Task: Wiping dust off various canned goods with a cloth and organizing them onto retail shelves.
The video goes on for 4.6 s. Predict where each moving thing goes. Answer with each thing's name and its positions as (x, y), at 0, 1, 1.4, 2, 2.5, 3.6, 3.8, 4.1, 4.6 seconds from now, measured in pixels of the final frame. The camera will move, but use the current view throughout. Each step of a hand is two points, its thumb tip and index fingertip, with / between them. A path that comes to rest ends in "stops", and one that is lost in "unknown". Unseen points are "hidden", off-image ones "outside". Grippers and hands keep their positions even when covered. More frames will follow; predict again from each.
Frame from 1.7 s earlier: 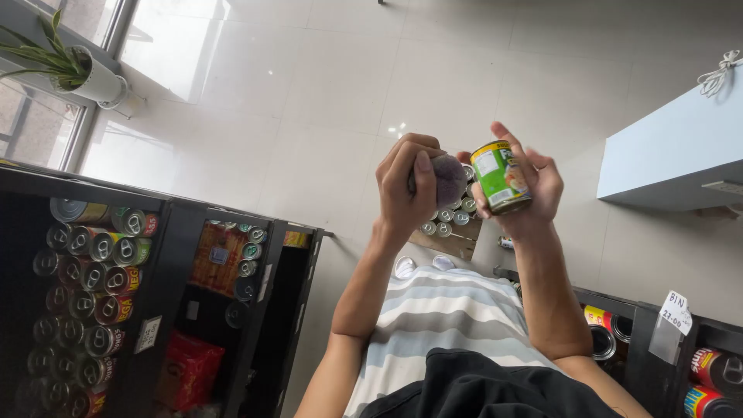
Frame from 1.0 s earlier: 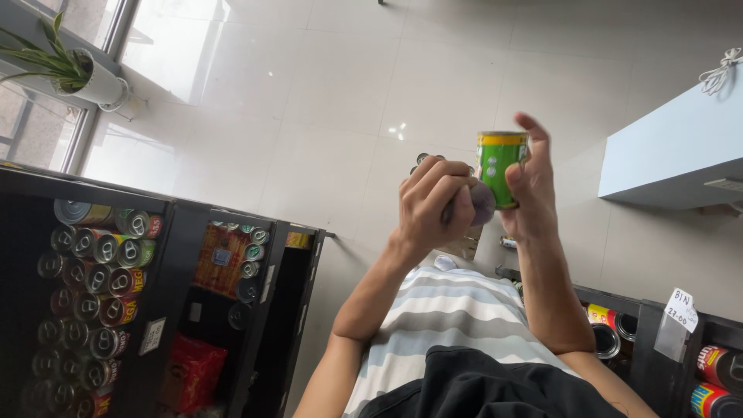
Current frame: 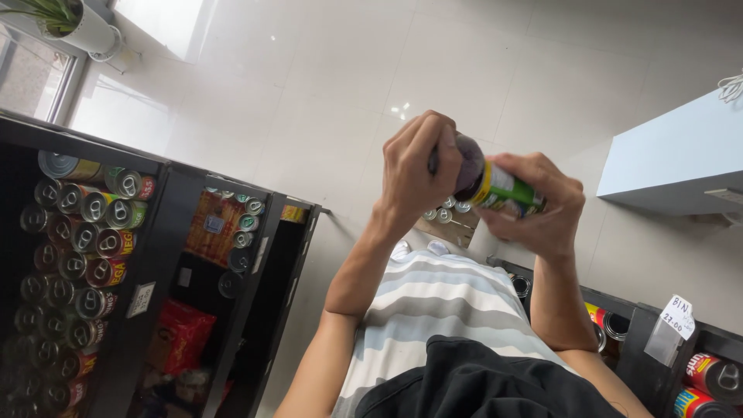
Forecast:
purple-gray cloth: (464, 165) (478, 161) (470, 149) (343, 225) outside outside outside outside outside
green can with yellow band: (505, 189) (552, 172) (507, 192) (463, 128) (256, 306) outside outside outside hidden
left hand: (446, 134)/(447, 137) (455, 111)/(481, 128) (457, 121)/(463, 148) (307, 206)/(325, 205) outside outside outside outside outside
right hand: (475, 204)/(498, 159) (541, 204)/(597, 143) (485, 223)/(550, 168) (448, 153)/(463, 108) (250, 318)/(214, 276) outside outside outside outside

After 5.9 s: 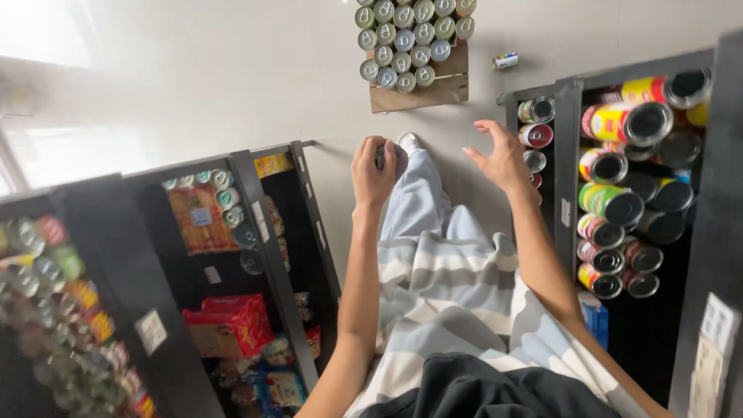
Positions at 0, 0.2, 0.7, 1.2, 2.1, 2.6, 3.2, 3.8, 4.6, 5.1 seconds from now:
purple-gray cloth: (396, 159) (386, 133) (360, 128) (346, 47) (326, 22) (346, 14) outside (442, 25) (511, 53) (467, 28)
green can with yellow band: (425, 77) (425, 77) (426, 75) outside outside (424, 36) outside outside outside outside
left hand: (389, 143)/(386, 144) (378, 117)/(375, 118) (353, 114)/(352, 117) (331, 18)/(332, 24) outside/(284, 1) outside outside outside/(386, 26) (472, 20)/(453, 57) outside/(416, 16)
right hand: (465, 151)/(478, 123) (440, 114)/(455, 88) (418, 84)/(432, 60) (401, 25)/outside (371, 47)/outside (397, 81)/outside outside outside outside outside

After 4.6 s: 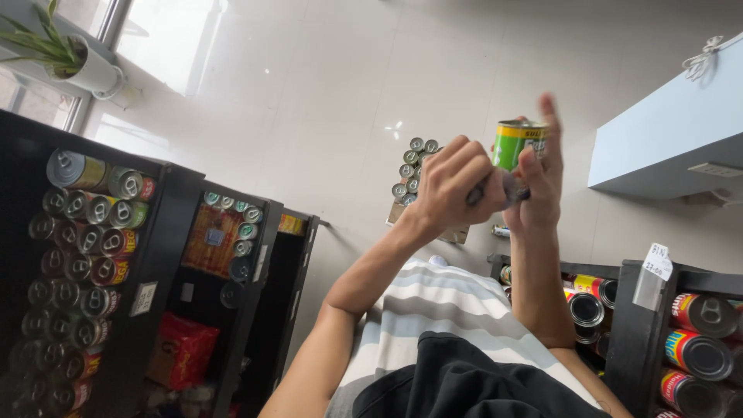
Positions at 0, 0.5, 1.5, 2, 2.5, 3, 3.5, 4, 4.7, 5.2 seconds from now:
purple-gray cloth: (504, 188) (488, 171) (251, 380) outside outside outside outside (322, 323) (418, 180) (428, 140)
green can with yellow band: (519, 157) (501, 167) (285, 270) outside outside hidden hidden hidden hidden hidden
red Vinta sardine can: (474, 190) (474, 190) (474, 190) (474, 190) (474, 190) (474, 190) (474, 190) (474, 190) (483, 193) (512, 161)
left hand: (491, 168)/(478, 179) (479, 143)/(467, 157) (229, 378)/(236, 390) outside outside outside outside (308, 306)/(308, 311) (414, 168)/(413, 172) (426, 125)/(425, 129)
right hand: (531, 156)/(543, 111) (509, 161)/(525, 116) (269, 282)/(245, 243) outside outside outside outside (402, 284)/(397, 270) (474, 203)/(495, 190) (504, 169)/(524, 157)

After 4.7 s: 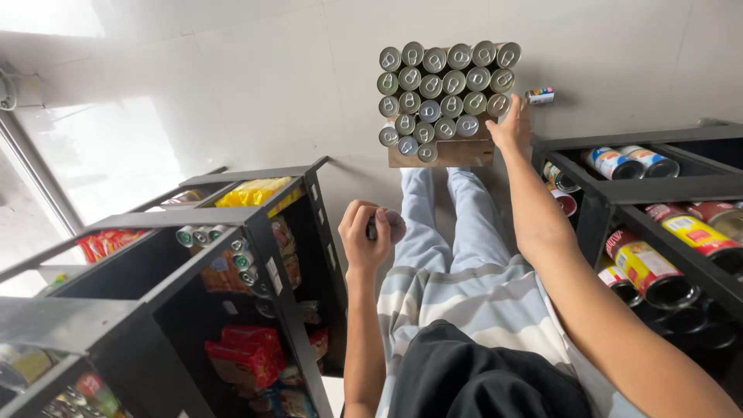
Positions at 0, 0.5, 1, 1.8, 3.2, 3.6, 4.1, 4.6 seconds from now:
purple-gray cloth: (392, 226) (383, 193) (363, 191) outside outside outside (382, 411) (415, 302)
red Vinta sardine can: (498, 106) (536, 135) (409, 314) outside outside outside outside outside
left hand: (380, 209)/(380, 213) (371, 168)/(372, 172) (296, 156)/(319, 158) (280, 401)/(294, 397) outside outside (396, 399)/(371, 406) (407, 287)/(392, 288)
right hand: (488, 121)/(515, 94) (521, 143)/(554, 111) (432, 264)/(452, 174) outside/(474, 295) outside/(651, 279) (695, 393)/(600, 317) (422, 356)/(449, 330) (440, 343)/(460, 323)

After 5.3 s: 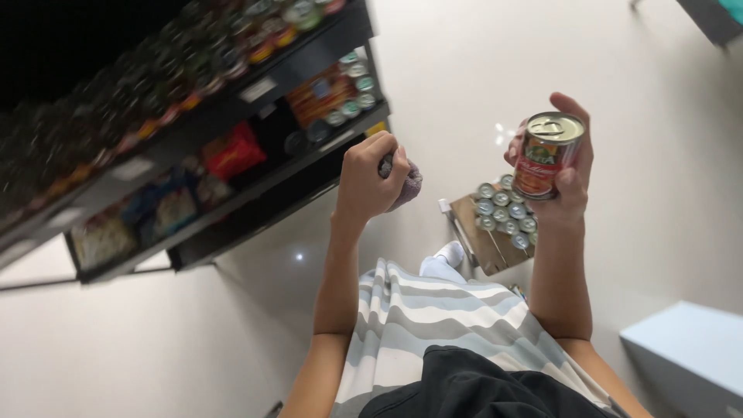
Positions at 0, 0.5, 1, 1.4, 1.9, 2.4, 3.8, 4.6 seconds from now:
purple-gray cloth: (407, 183) (156, 331) (69, 370) outside (46, 130) (38, 142) (517, 210) (529, 197)
red Vinta sardine can: (546, 156) (251, 241) (135, 190) (32, 79) (49, 64) hidden hidden hidden
left hand: (400, 149)/(392, 160) (129, 314)/(131, 325) (34, 359)/(43, 367) outside (12, 121)/(23, 119) (4, 132)/(15, 129) (523, 188)/(516, 192) (534, 176)/(526, 181)
right hand: (567, 171)/(557, 97) (245, 254)/(247, 202) (144, 197)/(108, 156) (52, 95)/(2, 58) (49, 77)/(32, 50) (59, 96)/(41, 70) (542, 251)/(557, 246) (516, 236)/(533, 244)

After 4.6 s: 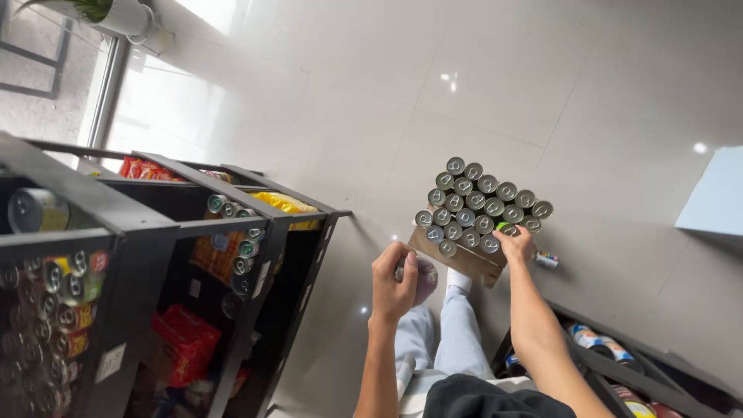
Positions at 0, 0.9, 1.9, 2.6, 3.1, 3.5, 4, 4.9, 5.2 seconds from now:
purple-gray cloth: (424, 278) outside outside outside outside outside outside outside (236, 413)
green 555 sardine can: (506, 232) outside outside outside outside outside outside outside outside
left hand: (412, 254)/(411, 260) outside outside outside outside outside outside outside (190, 394)/(210, 401)
right hand: (491, 231)/(515, 224) outside/(214, 392) outside/(206, 415) outside/(199, 404) outside/(204, 407) outside outside outside outside

